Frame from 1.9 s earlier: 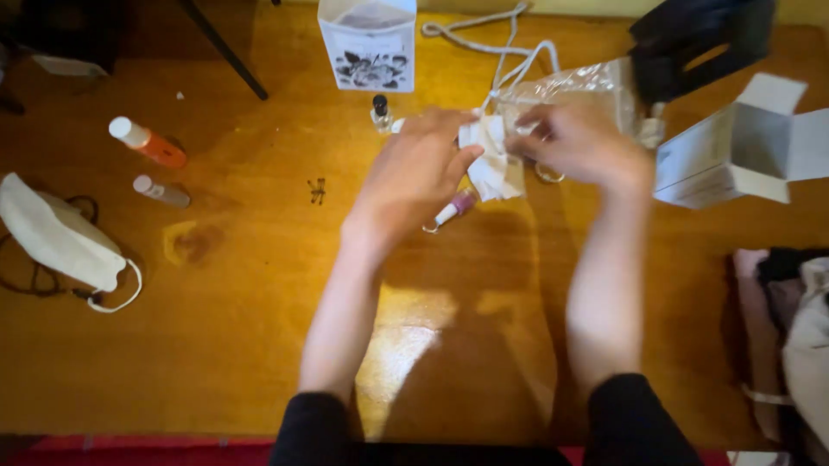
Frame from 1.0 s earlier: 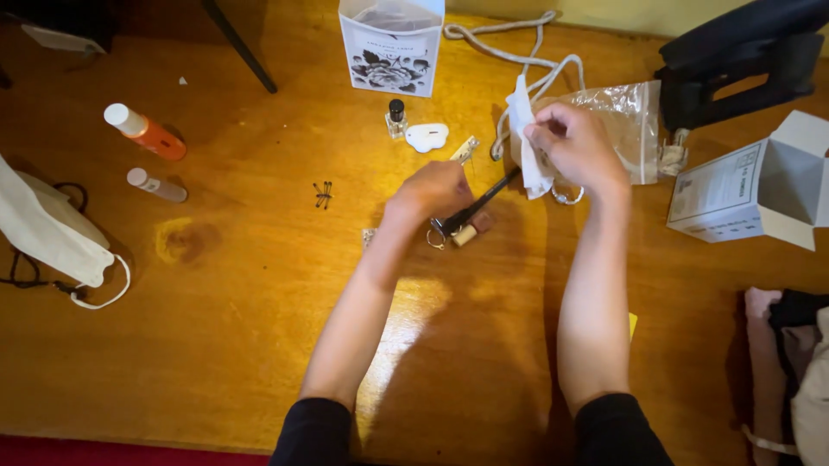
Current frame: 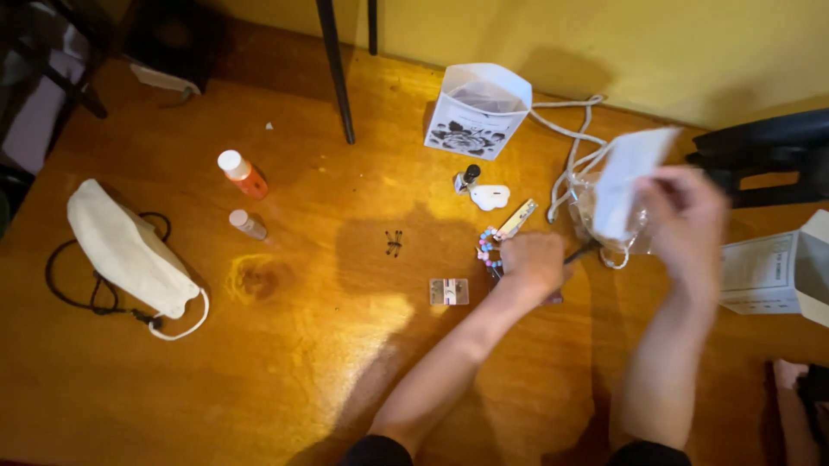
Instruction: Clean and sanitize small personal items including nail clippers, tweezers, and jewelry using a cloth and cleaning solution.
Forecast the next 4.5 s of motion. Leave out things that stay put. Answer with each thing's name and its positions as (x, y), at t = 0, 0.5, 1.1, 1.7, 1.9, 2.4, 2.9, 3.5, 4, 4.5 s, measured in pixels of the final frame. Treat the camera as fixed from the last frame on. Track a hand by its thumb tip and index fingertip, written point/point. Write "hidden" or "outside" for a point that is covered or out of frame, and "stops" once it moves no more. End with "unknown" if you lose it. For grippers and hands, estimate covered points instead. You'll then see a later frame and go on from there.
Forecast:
white wiping cloth: (627, 181) (550, 99) (607, 130) (591, 119) (554, 119) (501, 184) (576, 105) (576, 120) (522, 242) (529, 243)
black pen: (576, 254) (559, 210) (534, 147) (618, 129) (605, 104) (504, 168) (532, 157) (515, 154) (527, 203) (597, 165)
left hand: (574, 280)/(551, 260) (536, 161)/(537, 153) (513, 175)/(535, 171) (534, 178)/(549, 193) (529, 171)/(542, 202) (505, 152)/(514, 138) (530, 167)/(535, 148) (500, 150)/(498, 138) (554, 195)/(540, 180) (563, 195)/(569, 227)
right hand: (646, 183)/(652, 177) (549, 142)/(562, 120) (653, 123)/(639, 114) (605, 144)/(594, 144) (555, 165)/(554, 160) (547, 159)/(542, 206) (591, 146)/(576, 147) (587, 154)/(575, 179) (527, 233)/(545, 217) (588, 161)/(575, 189)

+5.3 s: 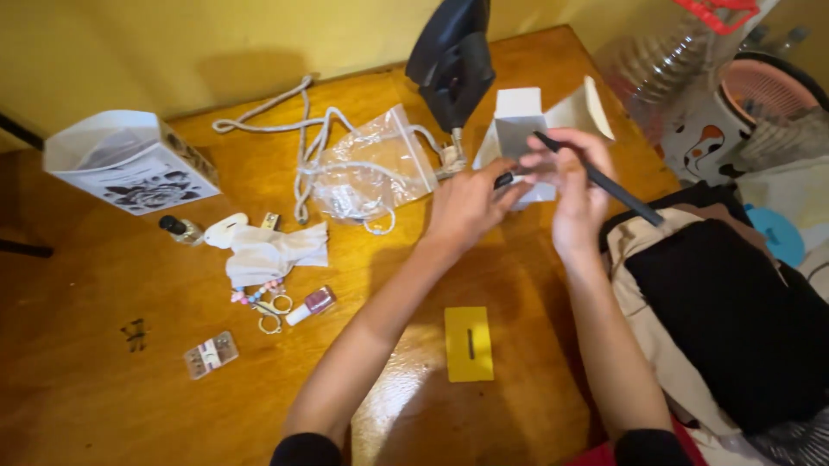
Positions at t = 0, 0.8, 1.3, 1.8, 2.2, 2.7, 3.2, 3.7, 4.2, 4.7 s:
white wiping cloth: (275, 252) (275, 252) (275, 252) (275, 252) (275, 252) (275, 252) (275, 252) (289, 250) (301, 164) (308, 164)
black pen: (598, 179) (525, 228) (533, 226) (556, 212) (631, 205) (538, 209) (290, 200) (95, 218) (128, 162) (220, 126)
black pen cap: (504, 180) (467, 178) (469, 173) (467, 171) (506, 208) (410, 215) (290, 226) hidden hidden hidden
white carton with open flaps: (525, 145) (482, 142) (481, 140) (477, 143) (513, 164) (482, 186) stops
left hand: (520, 187)/(513, 171) (476, 181)/(485, 172) (478, 176)/(489, 165) (478, 174)/(484, 163) (509, 212)/(517, 193) (436, 217)/(410, 227) (303, 240)/(294, 230) (162, 238)/(158, 229) (192, 214)/(163, 166) (259, 213)/(235, 182)
right hand: (562, 143)/(552, 133) (498, 188)/(503, 189) (504, 183)/(507, 187) (523, 172)/(526, 175) (607, 153)/(611, 151) (508, 157)/(477, 204) (222, 200)/(233, 205) (198, 245)/(196, 241) (240, 178)/(232, 178) (244, 173)/(247, 168)

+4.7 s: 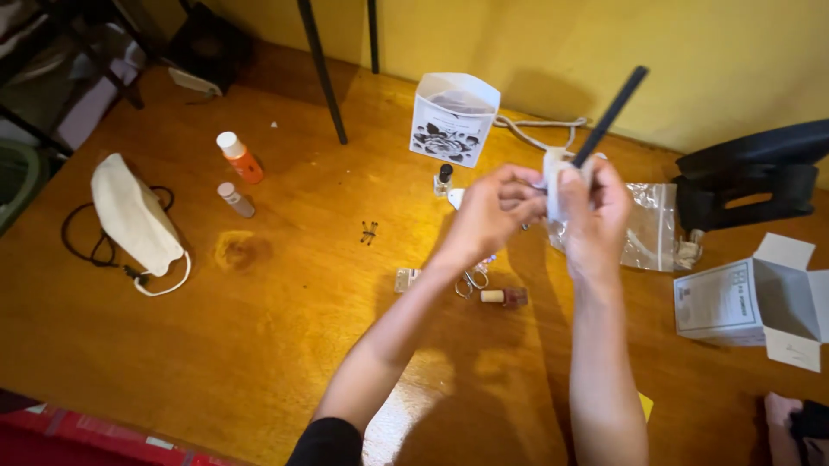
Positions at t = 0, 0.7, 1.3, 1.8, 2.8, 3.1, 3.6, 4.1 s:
white wiping cloth: (558, 188) (563, 191) (542, 186) (564, 173) (539, 210) (581, 210) (550, 218) (579, 173)
black pen: (596, 133) (611, 133) (603, 123) (620, 148) (311, 121) (324, 182) (314, 211) (314, 211)
clear glass bottle with black cap: (443, 179) (443, 179) (443, 179) (443, 179) (443, 179) (443, 179) (443, 179) (479, 175)
left hand: (545, 206)/(539, 173) (549, 213)/(527, 172) (546, 205)/(515, 170) (550, 210)/(522, 183) (309, 114)/(308, 97) (334, 183)/(315, 191) (423, 189)/(405, 160) (494, 191)/(483, 163)
right hand: (566, 173)/(567, 170) (589, 167)/(585, 168) (567, 176)/(567, 172) (608, 170)/(600, 172) (552, 180)/(559, 217) (595, 178)/(603, 200) (577, 195)/(563, 192) (634, 167)/(618, 153)

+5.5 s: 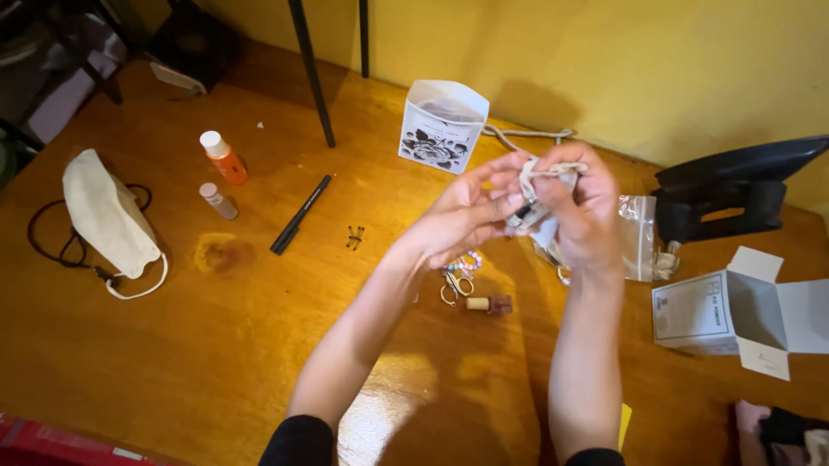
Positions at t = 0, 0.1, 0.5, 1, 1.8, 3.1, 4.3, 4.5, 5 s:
white wiping cloth: (544, 197) (542, 186) (575, 170) (489, 152) (487, 159) (542, 178) (475, 162) (483, 174) (498, 166)
clear glass bottle with black cap: (525, 212) (527, 206) (528, 171) (491, 140) (474, 153) (525, 148) (466, 142) (466, 148) (488, 156)
left hand: (522, 203)/(525, 162) (531, 215)/(513, 147) (523, 190)/(509, 140) (483, 166)/(488, 138) (472, 147)/(488, 125) (505, 174)/(502, 138) (453, 149)/(464, 133) (460, 148)/(474, 139) (489, 159)/(511, 143)
right hand: (535, 176)/(536, 162) (530, 167)/(536, 152) (586, 153)/(588, 137) (494, 174)/(502, 124) (485, 178)/(488, 143) (509, 174)/(538, 142) (483, 168)/(484, 139) (485, 168)/(481, 149) (509, 169)/(493, 166)

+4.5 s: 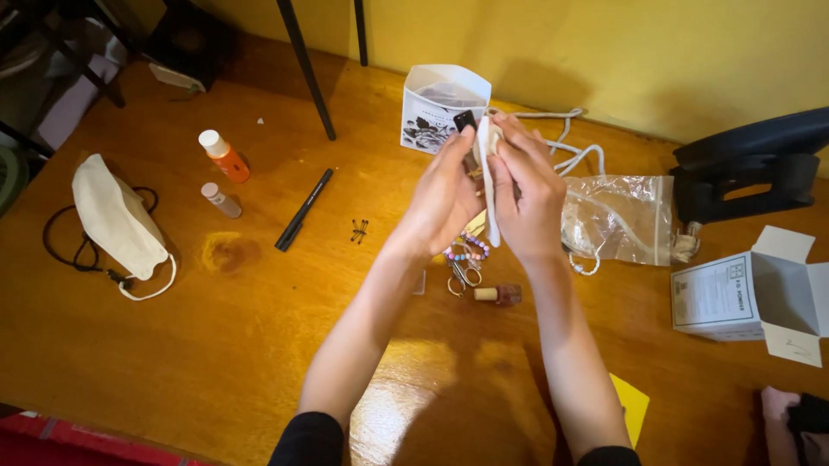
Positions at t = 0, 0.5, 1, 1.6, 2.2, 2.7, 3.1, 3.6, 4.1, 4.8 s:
white wiping cloth: (487, 162) (504, 152) (522, 164) (455, 206) (554, 174) (553, 194) (552, 207) (523, 264) (563, 283) (563, 283)
clear glass bottle with black cap: (470, 135) (493, 142) (461, 132) (362, 126) (284, 183) (285, 195) stops
bunch of small black pins: (359, 230) (359, 230) (359, 230) (359, 230) (359, 230) (359, 230) (359, 230) (363, 231) (366, 248) (381, 255)
small clear plastic pin case: (418, 282) (418, 282) (418, 282) (418, 282) (418, 282) (418, 282) (418, 282) (418, 282) (399, 277) (394, 279)
pastel bead bracelet: (466, 249) (466, 249) (466, 249) (466, 249) (466, 249) (466, 249) (466, 249) (466, 249) (466, 249) (446, 248)
left hand: (464, 134)/(479, 124) (494, 146)/(517, 127) (452, 122)/(483, 122) (373, 133)/(378, 120) (289, 188)/(283, 171) (293, 183)/(266, 157) (351, 234)/(349, 230) (350, 231)/(350, 231) (360, 244)/(362, 242) (370, 253)/(375, 254)
right hand: (490, 155)/(485, 135) (517, 155)/(500, 152) (529, 165)/(532, 141) (477, 216)/(448, 196) (566, 175)/(553, 150) (562, 195)/(554, 190) (541, 204)/(537, 196) (514, 268)/(506, 240) (393, 293)/(394, 270) (443, 264)/(438, 240)

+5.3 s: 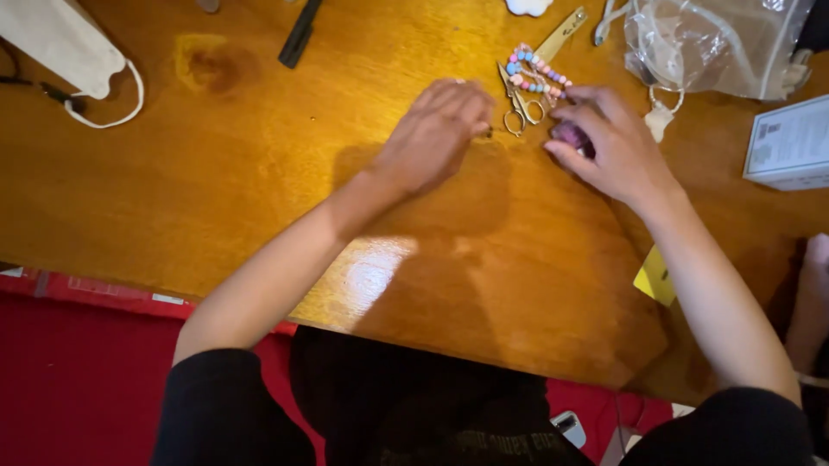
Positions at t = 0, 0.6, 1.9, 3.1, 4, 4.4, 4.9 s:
bunch of small black pins: (488, 131) (452, 88) hidden (608, 18) (610, 24) (545, 6) hidden
small clear plastic pin case: hidden hidden (495, 32) outside outside outside (542, 3)
pink nail polish bottle with white cap: (570, 136) (605, 120) stops
pastel bead bracelet: (536, 73) (501, 86) (505, 97) stops
small metal scissors: (518, 107) (496, 128) (504, 130) stops
left hand: (472, 122)/(478, 135) (431, 79)/(447, 93) (490, 66)/outside (532, 22)/outside (530, 24)/outside (537, 32)/outside (542, 30)/outside
right hand: (548, 147)/(556, 111) (512, 129)/(502, 103) (516, 44)/(514, 11) (613, 2)/outside (628, 29)/(615, 19) (554, 1)/(555, 0) outside

